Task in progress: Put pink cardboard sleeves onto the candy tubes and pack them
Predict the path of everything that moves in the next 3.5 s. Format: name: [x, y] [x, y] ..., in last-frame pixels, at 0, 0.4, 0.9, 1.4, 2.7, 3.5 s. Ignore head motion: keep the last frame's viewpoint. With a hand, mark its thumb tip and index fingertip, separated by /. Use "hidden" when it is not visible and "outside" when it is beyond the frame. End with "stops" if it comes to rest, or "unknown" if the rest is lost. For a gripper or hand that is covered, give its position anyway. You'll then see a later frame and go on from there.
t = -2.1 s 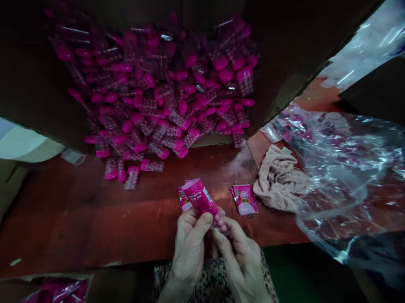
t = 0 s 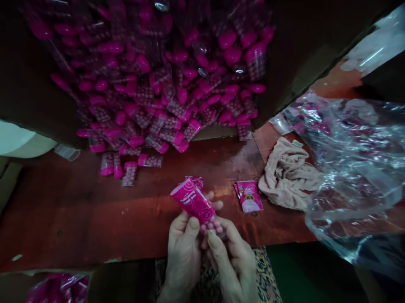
pink printed sleeve: [192, 200] [191, 202] [191, 203] [186, 216] [194, 207] [199, 211]
clear tube of pink candies: [210, 224] [208, 225] [205, 223] [203, 235] [209, 225] [213, 228]
left hand: [199, 214]/[205, 203] [196, 208]/[209, 207] [192, 206]/[196, 193] [182, 219]/[198, 205] [199, 214]/[218, 211] [205, 222]/[220, 217]
right hand: [212, 235]/[205, 224] [209, 239]/[202, 223] [205, 227]/[198, 230] [205, 241]/[196, 235] [208, 235]/[201, 217] [200, 233]/[196, 226]

